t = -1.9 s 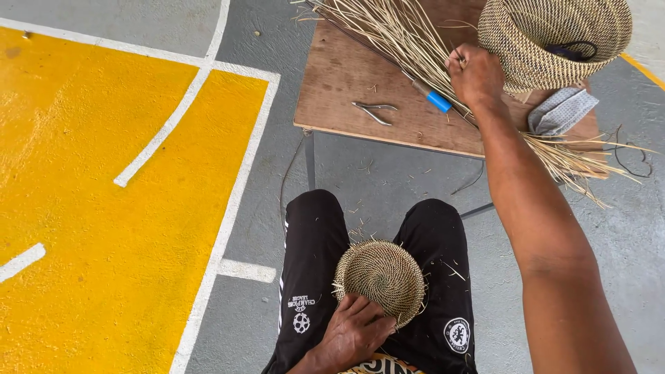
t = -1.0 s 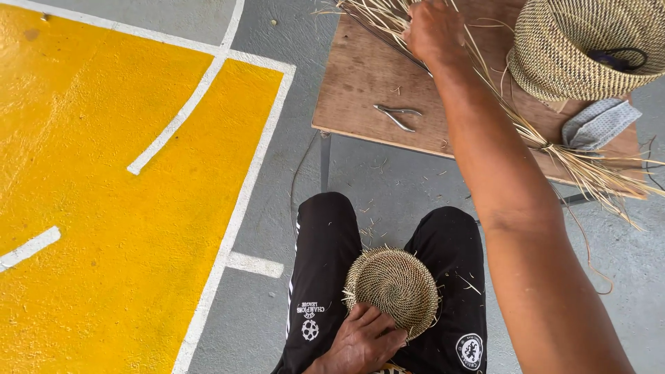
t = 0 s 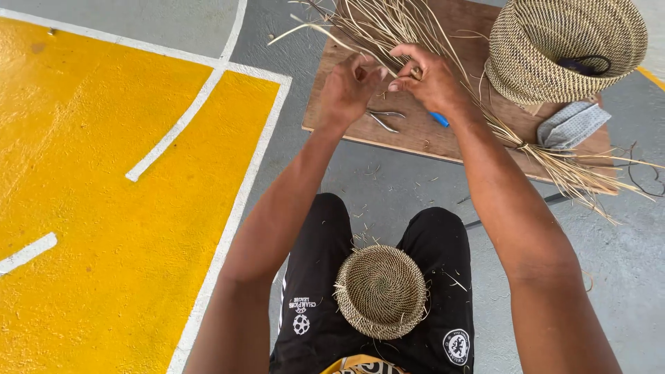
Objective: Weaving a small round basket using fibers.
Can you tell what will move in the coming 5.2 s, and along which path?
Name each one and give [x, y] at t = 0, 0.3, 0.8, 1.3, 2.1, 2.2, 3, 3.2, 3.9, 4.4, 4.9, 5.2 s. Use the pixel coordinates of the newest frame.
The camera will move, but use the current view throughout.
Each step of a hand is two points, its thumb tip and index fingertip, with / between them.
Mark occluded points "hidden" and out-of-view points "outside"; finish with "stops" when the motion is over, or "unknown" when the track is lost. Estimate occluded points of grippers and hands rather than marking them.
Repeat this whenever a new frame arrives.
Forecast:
small wooden-handled knife: [415, 71] [419, 74] [441, 85] [451, 132] [474, 231] [467, 249] [451, 238] [469, 173] [439, 228] [416, 271] [423, 277] [428, 280]
long pale fiber strand: [359, 49] [367, 61] [323, 56] [213, 154] [427, 210] [433, 221] [402, 239] [372, 239] [345, 212] [449, 224] [457, 231] [463, 231]
left hand: [383, 71]/[371, 63] [365, 53]/[365, 59] outside/[113, 1] [126, 153]/[138, 162] [183, 211]/[198, 215] [309, 253]/[314, 245] [397, 251]/[401, 254] [371, 241]/[375, 244] [335, 222]/[341, 224] [392, 271]/[398, 283] [396, 283]/[398, 295] [397, 289]/[400, 299]
right hand: [388, 88]/[391, 53] [396, 89]/[400, 75] [418, 91]/[420, 90] [425, 71]/[419, 59] [447, 228]/[442, 224] [436, 237]/[431, 235] [430, 220]/[422, 221] [443, 161]/[441, 162] [398, 165]/[396, 180] [408, 272]/[403, 259] [415, 278]/[415, 263] [419, 282]/[420, 263]

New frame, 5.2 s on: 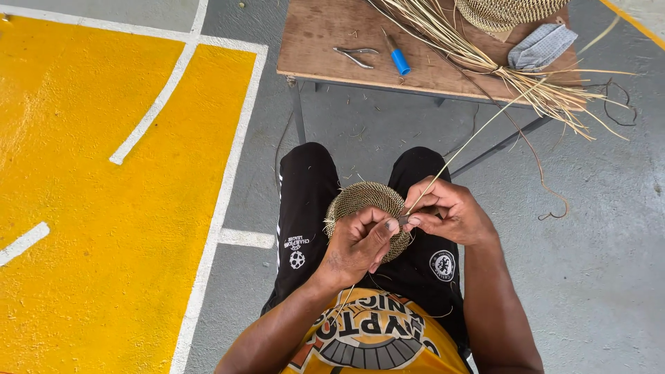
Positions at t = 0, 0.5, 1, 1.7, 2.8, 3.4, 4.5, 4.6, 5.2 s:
small wooden-handled knife: [420, 216] [425, 216] [440, 206] [477, 190] [434, 221] [440, 219] [444, 215] [535, 197] [401, 233]
long pale fiber strand: [449, 163] [450, 173] [407, 208] [422, 208] [424, 212] [418, 222] [408, 211] [423, 206] [364, 205]
left hand: [390, 223]/[395, 235] [392, 227]/[394, 239] [386, 229]/[384, 225] [346, 237]/[361, 231] [400, 228]/[407, 242] [399, 231]/[405, 245] [388, 227]/[388, 234] [345, 240]/[346, 246] [375, 210]/[381, 203]
right hand: [412, 220]/[411, 201] [413, 220]/[412, 199] [417, 195]/[410, 197] [482, 161]/[467, 172] [427, 223]/[422, 206] [426, 225]/[424, 199] [443, 189]/[437, 189] [559, 154]/[546, 166] [392, 205]/[380, 201]

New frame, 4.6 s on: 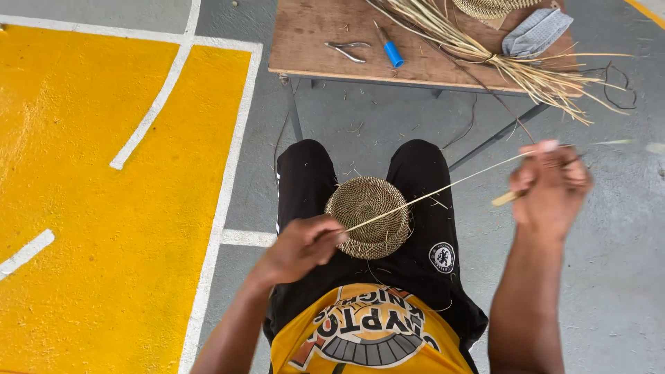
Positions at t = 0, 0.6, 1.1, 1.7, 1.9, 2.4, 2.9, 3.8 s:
small wooden-handled knife: [528, 187] [395, 228] [424, 201] [418, 214] [419, 214] [429, 208] [418, 212] [432, 210]
long pale fiber strand: [416, 201] [356, 202] [338, 259] [345, 283] stops
left hand: [340, 237]/[341, 244] [367, 206]/[373, 199] [371, 217]/[379, 225] [384, 219]/[391, 233] [385, 221]/[390, 237] [384, 223]/[391, 239] [387, 220]/[392, 235] [384, 227]/[390, 242]
right hand: [550, 142]/[537, 155] [385, 201]/[373, 197] [406, 212]/[405, 192] [408, 213]/[406, 202] [409, 214]/[409, 202] [421, 209]/[423, 199] [405, 211]/[404, 207] [423, 209]/[420, 191]

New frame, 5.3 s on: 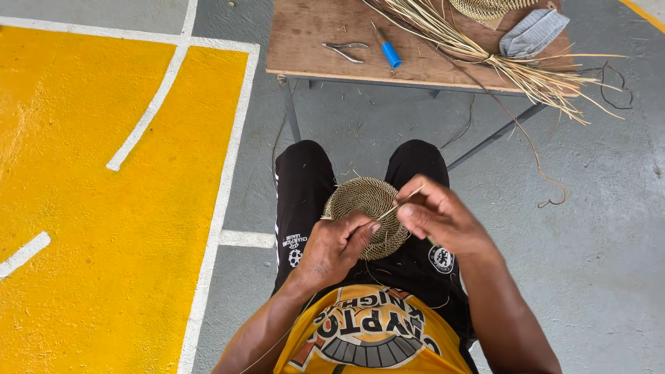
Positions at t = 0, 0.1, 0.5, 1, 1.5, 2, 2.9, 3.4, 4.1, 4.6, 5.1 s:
small wooden-handled knife: [420, 221] [455, 194] [406, 41] [400, 20] [419, 46] stops
long pale fiber strand: [317, 289] [304, 291] [306, 287] [302, 289] [306, 288] [412, 166] [453, 302] [426, 303] [460, 305] [455, 310] [450, 312]
left hand: [375, 230]/[375, 230] [351, 228]/[352, 235] [338, 221]/[343, 229] [337, 222]/[337, 234] [349, 213]/[349, 207] [380, 252]/[374, 234] [382, 222]/[377, 215] [386, 237]/[379, 227] [385, 228]/[380, 228] [382, 216]/[381, 217] [380, 208]/[377, 210]
right hand: [400, 212]/[398, 209] [445, 162]/[444, 163] [411, 35]/[408, 30] [401, 15]/[395, 10] [378, 201]/[384, 212] [433, 235]/[427, 225] [392, 228]/[393, 225] [390, 232]/[394, 227] [390, 237]/[395, 232] [386, 239]/[392, 234] [386, 232]/[391, 227]

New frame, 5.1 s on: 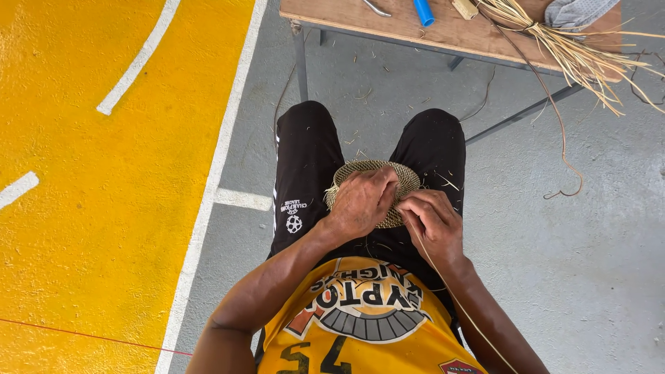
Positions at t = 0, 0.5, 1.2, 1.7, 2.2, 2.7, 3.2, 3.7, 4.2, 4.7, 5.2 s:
long pale fiber strand: [453, 295] [459, 300] [396, 265] [388, 259] [388, 274] [427, 174] [455, 133] [447, 114] [436, 90] [436, 94] [413, 131]
left hand: [393, 185]/[389, 188] [395, 188]/[391, 189] [385, 235]/[381, 218] [382, 235]/[382, 224] [381, 230]/[384, 222] [380, 229]/[383, 221] [383, 211]/[385, 200] [383, 193]/[388, 180] [387, 190]/[387, 179] [388, 191]/[388, 181] [382, 204]/[385, 197]
right hand: [396, 211]/[403, 206] [400, 212]/[405, 207] [403, 217]/[404, 206] [397, 214]/[398, 207] [394, 208]/[396, 202] [531, 45]/[521, 48] outside/[599, 12] unknown

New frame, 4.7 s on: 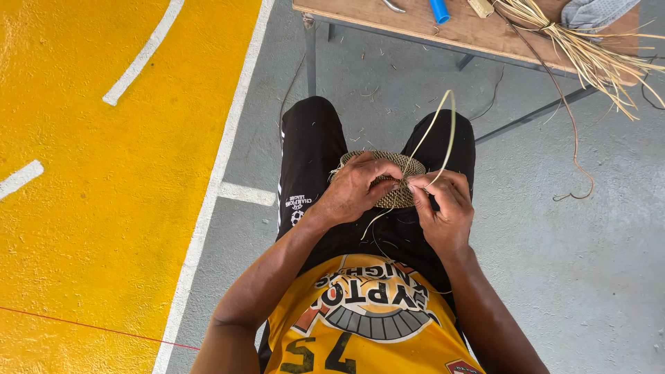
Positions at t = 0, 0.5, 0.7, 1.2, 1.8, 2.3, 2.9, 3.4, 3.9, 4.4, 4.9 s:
small round woven basket: [381, 180] [381, 187] [380, 188] [377, 187] [378, 195] [380, 195] [377, 192] [375, 193] [375, 193] [374, 201] [378, 189]
long pale fiber strand: [449, 92] [423, 130] [389, 183] [409, 133] [445, 147] [444, 170] [390, 189] [369, 213] [409, 247] [493, 154] hidden
left hand: [397, 189]/[397, 179] [390, 202]/[393, 195] [386, 207]/[394, 202] [387, 203]/[391, 197] [386, 219]/[389, 214] [390, 224]/[389, 217] [381, 217]/[383, 210] [379, 221]/[385, 212] [379, 221]/[380, 212] [371, 229]/[371, 223] [383, 201]/[392, 193]
right hand: [409, 186]/[412, 182] [411, 185]/[414, 176] [401, 175]/[411, 184] [400, 163]/[412, 183] [439, 155]/[433, 166] [444, 161]/[438, 170] [420, 208]/[415, 185] [396, 217]/[395, 212] [408, 199]/[404, 183] [633, 76]/[617, 101] unknown

